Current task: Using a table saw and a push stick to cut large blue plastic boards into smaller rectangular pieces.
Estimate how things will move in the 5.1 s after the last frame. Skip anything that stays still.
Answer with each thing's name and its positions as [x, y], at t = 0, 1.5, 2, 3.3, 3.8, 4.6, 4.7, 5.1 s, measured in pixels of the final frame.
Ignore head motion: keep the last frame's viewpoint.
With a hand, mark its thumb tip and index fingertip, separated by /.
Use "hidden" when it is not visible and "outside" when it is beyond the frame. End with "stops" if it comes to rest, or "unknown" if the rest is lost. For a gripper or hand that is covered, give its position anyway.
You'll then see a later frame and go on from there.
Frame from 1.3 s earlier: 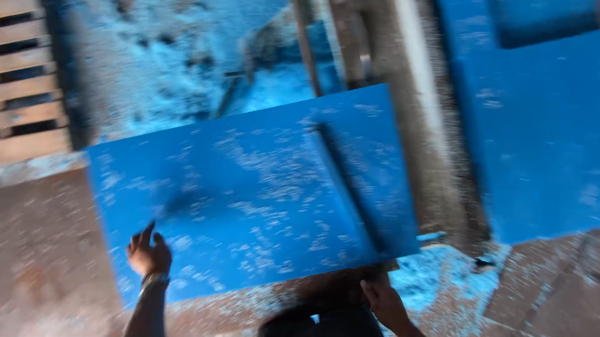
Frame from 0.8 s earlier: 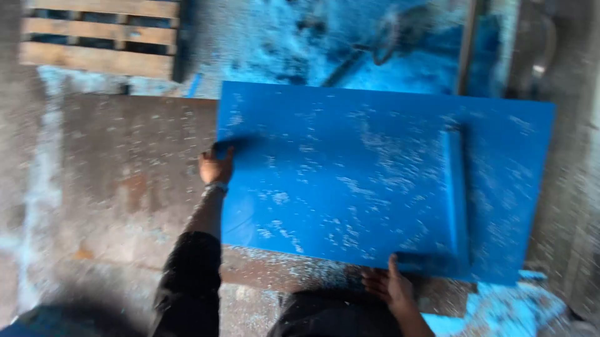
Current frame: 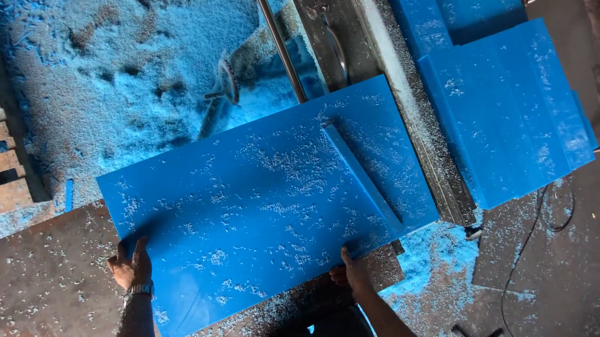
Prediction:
large blue plastic board: [272, 201] [272, 190] [282, 184] [275, 176] [272, 171] [270, 154] [269, 153] [261, 146]
blue push stick: [363, 180] [406, 227] [469, 267] [440, 246] [443, 242] [448, 228] [448, 227] [442, 216]
brown metal sliding saw table: [89, 281] outside outside outside [227, 328] [251, 292] [254, 288] [234, 275]
left hand: [144, 238]/[127, 241] [337, 251]/[321, 217] [341, 253]/[320, 216] [328, 245]/[310, 207] [324, 238]/[307, 202] [327, 223]/[303, 183] [326, 221]/[304, 181] [320, 212]/[296, 173]
right hand: [345, 248]/[337, 265] [424, 268]/[424, 276] [489, 311]/[494, 319] [463, 299]/[466, 296] [466, 290]/[473, 295] [468, 272]/[477, 282] [468, 270]/[477, 279] [464, 259]/[473, 271]

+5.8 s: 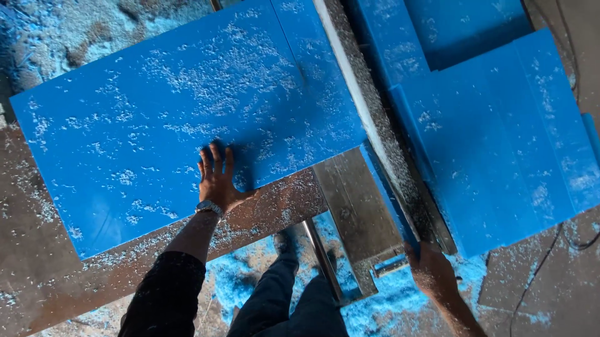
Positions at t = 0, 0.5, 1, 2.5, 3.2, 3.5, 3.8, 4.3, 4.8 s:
large blue plastic board: [192, 117] [186, 101] [178, 87] [132, 17] [140, 18] [139, 36] [140, 33] [153, 43] [153, 43]
blue push stick: [391, 199] [381, 180] [378, 165] [231, 44] [224, 43] stops
narrow blue plastic piece: hidden hidden hidden outside outside outside outside [416, 9] outside
brown metal sliding saw table: [42, 239] [36, 217] [34, 200] outside outside [244, 126] stops
left hand: [258, 191]/[228, 148] [250, 175]/[220, 131] [246, 167]/[215, 122] [231, 92]/[212, 41] [234, 95]/[212, 42] [230, 104]/[205, 51] [224, 104]/[195, 52] [221, 105]/[185, 64] [215, 104]/[179, 64]
right hand: [407, 249]/[419, 259] [398, 226]/[409, 238] [395, 210]/[407, 221] [245, 69]/[261, 70] outside outside outside [404, 13]/outside [418, 35]/[434, 1]

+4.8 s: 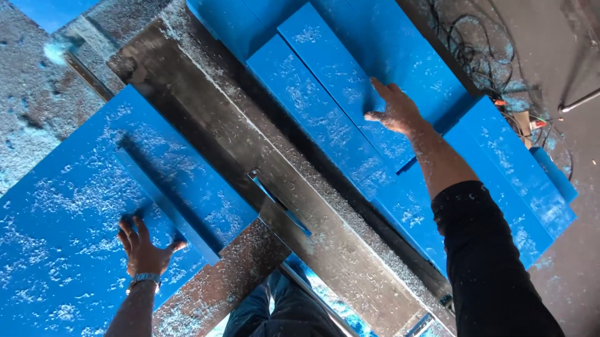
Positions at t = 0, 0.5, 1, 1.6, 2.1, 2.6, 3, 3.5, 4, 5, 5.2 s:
large blue plastic board: [98, 239] [98, 239] [109, 250] [100, 270] outside outside outside outside outside outside outside
narrow blue plastic piece: [347, 86] [354, 90] [383, 114] stops
brown metal sliding saw table: [220, 281] [220, 281] [231, 289] outside outside outside stops
left hand: [186, 245]/[134, 219] [188, 242]/[137, 220] [191, 245]/[146, 226] [218, 244]/[176, 227] [256, 287]/[222, 275] outside/[263, 325] outside outside outside outside outside
right hand: [368, 118]/[374, 80] [373, 132]/[382, 95] [355, 182]/[360, 147] [309, 300]/[316, 302] [311, 336]/[310, 330] outside outside [294, 332]/[292, 326] [306, 229]/[314, 209] outside outside

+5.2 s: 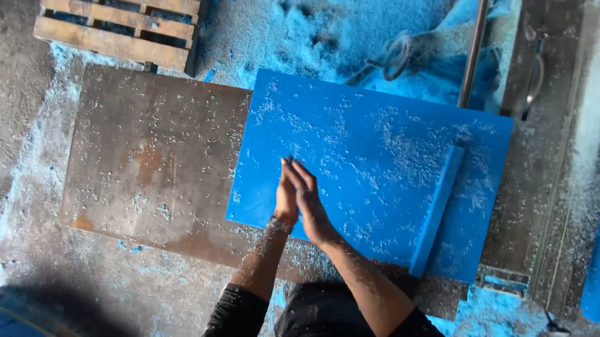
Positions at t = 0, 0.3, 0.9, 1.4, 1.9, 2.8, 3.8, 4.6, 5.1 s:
large blue plastic board: [367, 173] [367, 173] [339, 173] [384, 183] [395, 180] [414, 181] [406, 176] [404, 173] [403, 165]
blue push stick: [437, 211] [437, 211] [437, 211] [437, 211] [437, 211] [534, 220] outside outside outside
brown metal sliding saw table: [211, 173] [211, 173] [211, 173] [211, 173] [211, 173] [211, 173] [250, 213] [247, 197] [243, 194]
left hand: [293, 169]/[298, 157] [299, 183]/[295, 170] [227, 127]/[217, 123] [269, 138]/[258, 131] [274, 139]/[258, 132] [393, 238]/[393, 207] [395, 258]/[387, 213] [388, 251]/[387, 209] [386, 244]/[386, 202]
right hand: [304, 189]/[295, 168] [358, 210]/[362, 204] [416, 268]/[405, 281] [458, 277]/[446, 284] [473, 274]/[461, 278] [466, 257]/[469, 258] outside outside outside

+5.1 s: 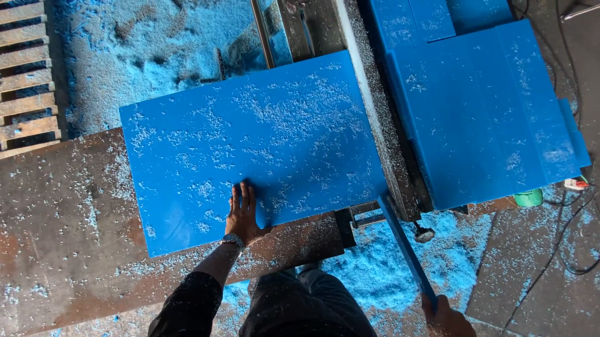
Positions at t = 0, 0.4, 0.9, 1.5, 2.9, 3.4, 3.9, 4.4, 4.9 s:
large blue plastic board: [255, 152] [254, 150] [250, 138] [247, 122] [237, 82] [233, 71] [213, 61] [204, 20] [196, 29]
blue push stick: [409, 251] [406, 250] [404, 239] [401, 216] [388, 164] [379, 148] [368, 111] [310, 57] [237, 29]
narrow blue plastic piece: hidden hidden hidden hidden hidden hidden [314, 24] outside outside
brown metal sliding saw table: [112, 229] [112, 223] [113, 215] [119, 196] [115, 126] [120, 100] [119, 72] outside outside
left hand: [272, 227]/[250, 188] [271, 224]/[248, 184] [269, 215]/[247, 175] [269, 198]/[245, 159] [262, 158]/[234, 120] [258, 147]/[230, 110] [252, 136]/[225, 99] [244, 94]/[224, 73] [238, 91]/[232, 45]
right hand: [424, 302]/[437, 311] [420, 300]/[433, 307] [419, 287]/[432, 300] [416, 263]/[430, 272] [405, 208]/[417, 219] [396, 190]/[409, 201] [385, 152]/[399, 168] [322, 109]/[333, 119] [285, 24]/[296, 0]

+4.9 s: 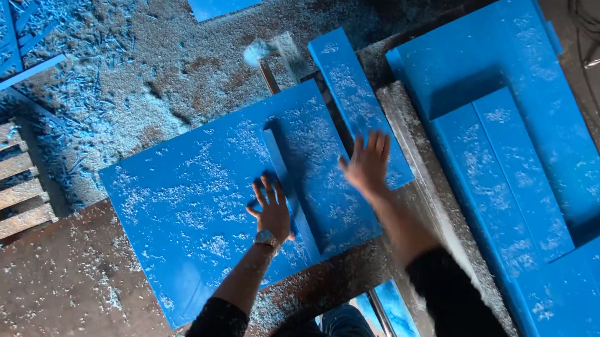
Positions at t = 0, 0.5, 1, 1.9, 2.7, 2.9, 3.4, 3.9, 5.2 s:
large blue plastic board: [246, 201] [251, 208] [253, 213] [299, 200] [299, 200] [299, 200] [299, 200] [267, 262] [285, 302]
narrow blue plastic piece: [361, 110] [357, 104] [470, 140] [537, 158] [536, 154] [597, 182] stops
brown metal sliding saw table: [117, 290] [114, 289] [526, 296] [526, 296] [526, 296] [526, 296] [526, 296] outside outside
left hand: [293, 239]/[276, 182] [303, 246]/[283, 188] [295, 236]/[276, 190] [468, 234]/[458, 191] [455, 223]/[444, 186] [493, 235]/[475, 211] outside [227, 302]/[179, 292] outside/[190, 314]
right hand: [343, 156]/[359, 134] [341, 116]/[364, 67] [442, 157]/[473, 99] [514, 164]/[526, 130] [534, 181]/[543, 154] [553, 194]/[568, 176] outside [291, 290]/[288, 254] [294, 332]/[294, 308]

